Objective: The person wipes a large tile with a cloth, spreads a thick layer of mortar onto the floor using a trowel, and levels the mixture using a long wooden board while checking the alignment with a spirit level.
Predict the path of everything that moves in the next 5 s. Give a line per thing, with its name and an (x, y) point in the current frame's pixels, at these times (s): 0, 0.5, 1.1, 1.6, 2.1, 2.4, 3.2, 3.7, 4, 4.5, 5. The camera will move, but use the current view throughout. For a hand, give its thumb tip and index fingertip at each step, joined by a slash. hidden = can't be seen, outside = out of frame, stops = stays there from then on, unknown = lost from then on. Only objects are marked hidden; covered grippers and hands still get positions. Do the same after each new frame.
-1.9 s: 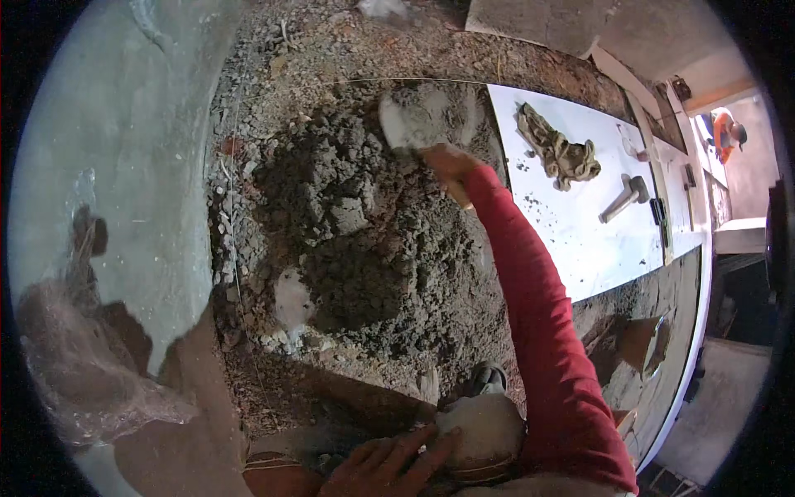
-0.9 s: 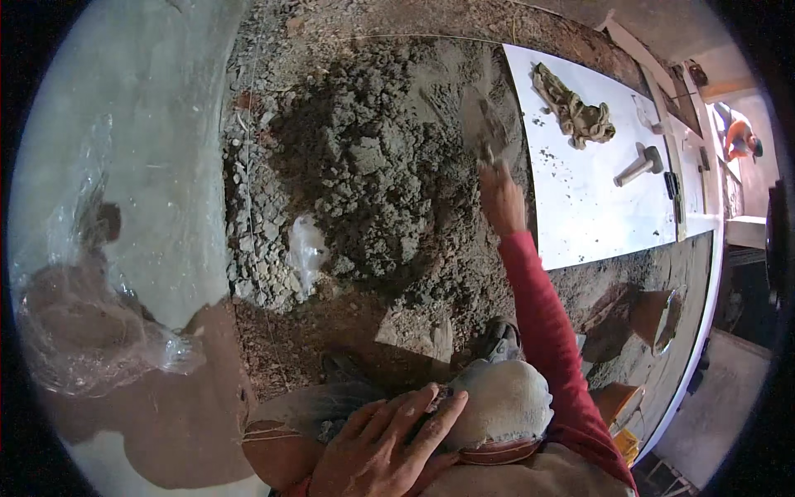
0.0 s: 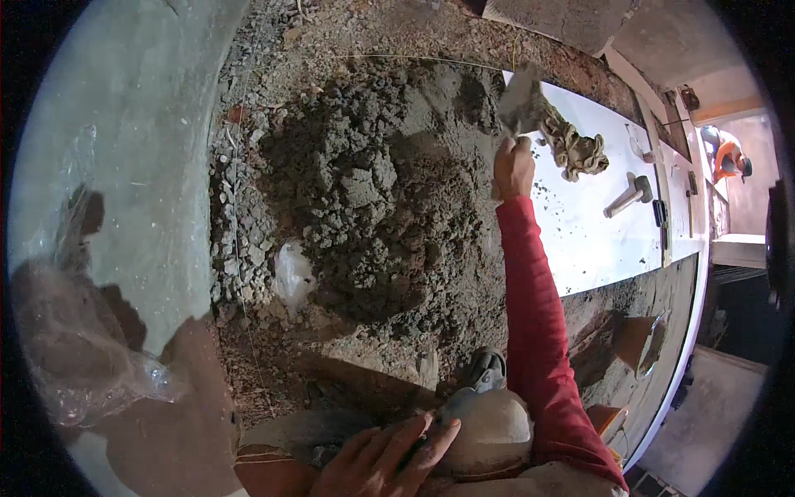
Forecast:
steel trowel with wooden handle: (519, 118) (471, 91) (422, 249) (472, 264) (464, 286) (470, 245) (417, 292) (401, 243) (398, 247) (318, 236) (366, 181)
left hand: (454, 483)/(453, 425) (436, 471)/(437, 410) (451, 484)/(467, 436) (445, 496)/(456, 442) (449, 490)/(459, 434) outside/(475, 444) outside/(432, 454) outside/(436, 468) outside/(472, 470) outside/(458, 469) outside/(430, 471)
right hand: (506, 140)/(516, 143) (454, 107)/(451, 110) (438, 302)/(435, 286) (476, 309)/(479, 296) (476, 319)/(480, 312) (476, 273)/(475, 278) (422, 324)/(418, 315) (417, 279)/(416, 276) (409, 288)/(409, 280) (345, 247)/(359, 241) (371, 225)/(373, 213)

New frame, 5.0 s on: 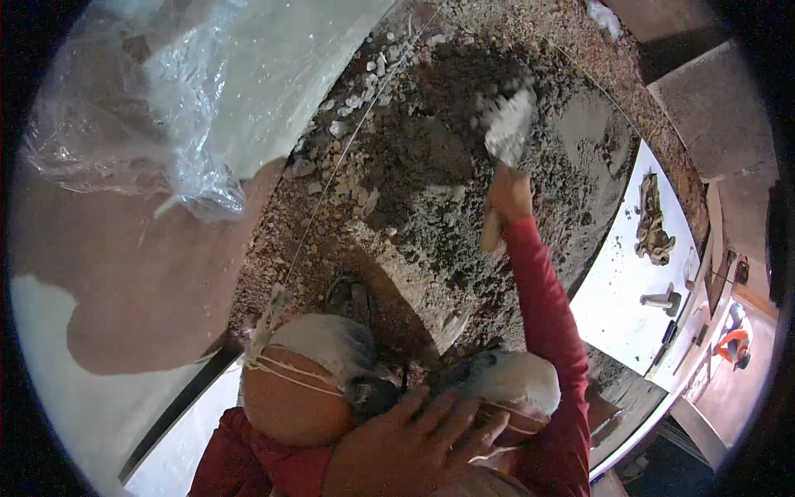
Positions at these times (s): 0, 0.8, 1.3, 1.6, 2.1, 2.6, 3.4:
steel trowel with wooden handle: (507, 140) (482, 92) (414, 198) (515, 188) (530, 101) (557, 98) (562, 95)
left hand: (465, 464)/(502, 415) (466, 472)/(508, 427) (460, 478)/(500, 442) (468, 472)/(507, 433) (488, 455)/(523, 391) (474, 455)/(516, 393) (471, 436)/(516, 381)
right hand: (488, 177)/(494, 169) (492, 124)/(500, 118) (432, 232)/(438, 222) (540, 215)/(548, 201) (545, 123)/(557, 121) (544, 102)/(552, 114) (567, 129)/(574, 117)

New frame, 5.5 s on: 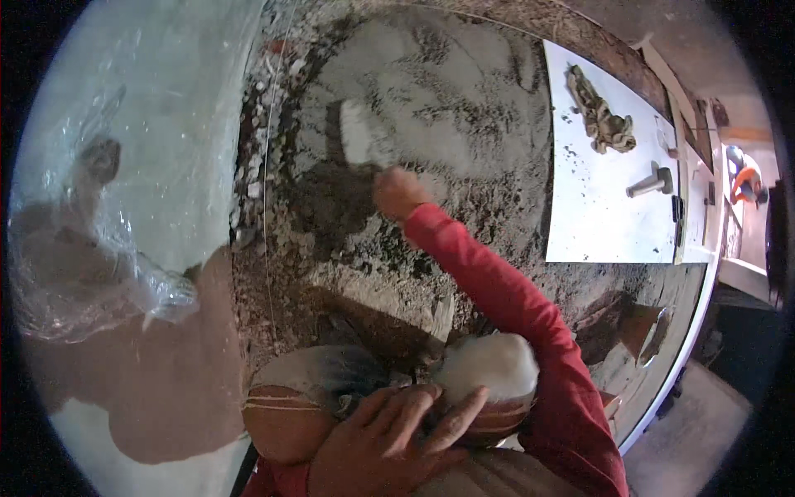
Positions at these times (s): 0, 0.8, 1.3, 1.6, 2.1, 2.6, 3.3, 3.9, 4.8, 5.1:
steel trowel with wooden handle: (368, 147) (361, 156) (442, 100) (423, 155) (469, 201) stops
small black spirit level: (681, 221) (681, 221) (681, 221) (681, 221) (681, 221) (681, 221) (675, 205) stops
left hand: (454, 449)/(481, 400) (438, 446)/(470, 406) (451, 468)/(469, 417) (465, 453)/(478, 386) (534, 289)/(528, 274) (634, 238)/(644, 222) (634, 239)/(645, 224) (631, 230)/(644, 219) (649, 240)/(660, 228) (649, 241)/(659, 225)
right hand: (392, 193)/(399, 191) (391, 207)/(392, 197) (462, 138)/(465, 131) (436, 182)/(445, 187) (588, 222)/(589, 219) (665, 243)/(667, 246) (668, 219)/(673, 226) (642, 226)/(651, 227) (673, 258)/(668, 257) (693, 260)/(691, 255)

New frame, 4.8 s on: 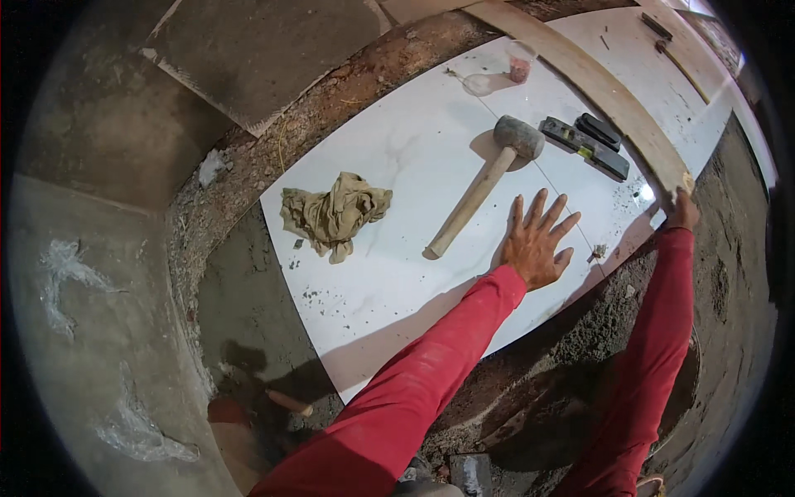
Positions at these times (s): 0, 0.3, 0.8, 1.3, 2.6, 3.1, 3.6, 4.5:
steel trowel with wooden handle: (261, 390) (261, 390) (261, 390) (261, 390) (261, 390) (261, 390) (261, 390) (122, 423)
long wooden board: (602, 84) (616, 72) hidden (280, 187) hidden hidden (143, 464) (138, 466)
left hand: (569, 251)/(577, 211) (570, 251)/(573, 208) (544, 280)/(550, 245) (93, 299)/(112, 258) unknown
right hand: (680, 184)/(674, 189) (704, 157)/(699, 149) unknown

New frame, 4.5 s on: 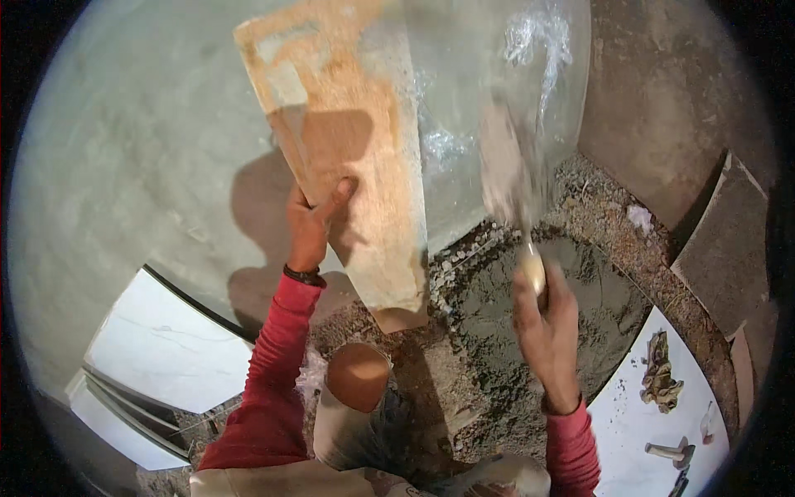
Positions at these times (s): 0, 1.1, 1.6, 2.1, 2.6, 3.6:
steel trowel with wooden handle: (518, 199) (431, 239) (444, 277) (445, 250) (434, 292) (609, 133)
long wooden board: (354, 162) (322, 177) (322, 192) (332, 195) (325, 195) (439, 154)
left hand: (346, 187)/(332, 166) (315, 175)/(291, 159) (318, 188)/(299, 171) (312, 188)/(293, 170) (307, 190)/(288, 171) (432, 165)/(408, 133)
right hand: (522, 281)/(532, 277) (426, 306)/(434, 290) (433, 303)/(442, 280) (435, 327)/(446, 300) (425, 339)/(434, 320) (588, 200)/(583, 204)

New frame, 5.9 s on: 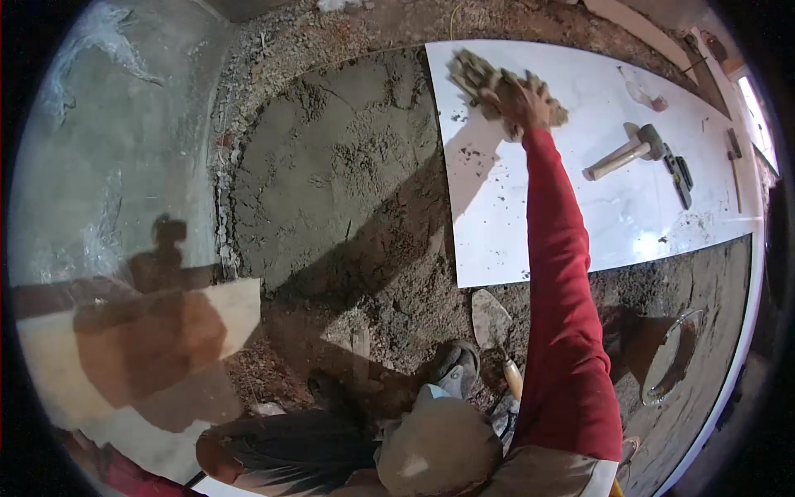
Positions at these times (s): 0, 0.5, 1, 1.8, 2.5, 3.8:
long wooden board: hidden hidden (172, 206) (338, 43) (342, 52) (347, 111)
crumpled khaki cloth: (503, 94) (476, 308) (641, 183) stops
right hand: (482, 101)/(499, 70) (497, 299)/(497, 281) (517, 250)/(547, 169) (452, 27)/(454, 17) (458, 30)/(464, 20) (465, 95)/(468, 90)

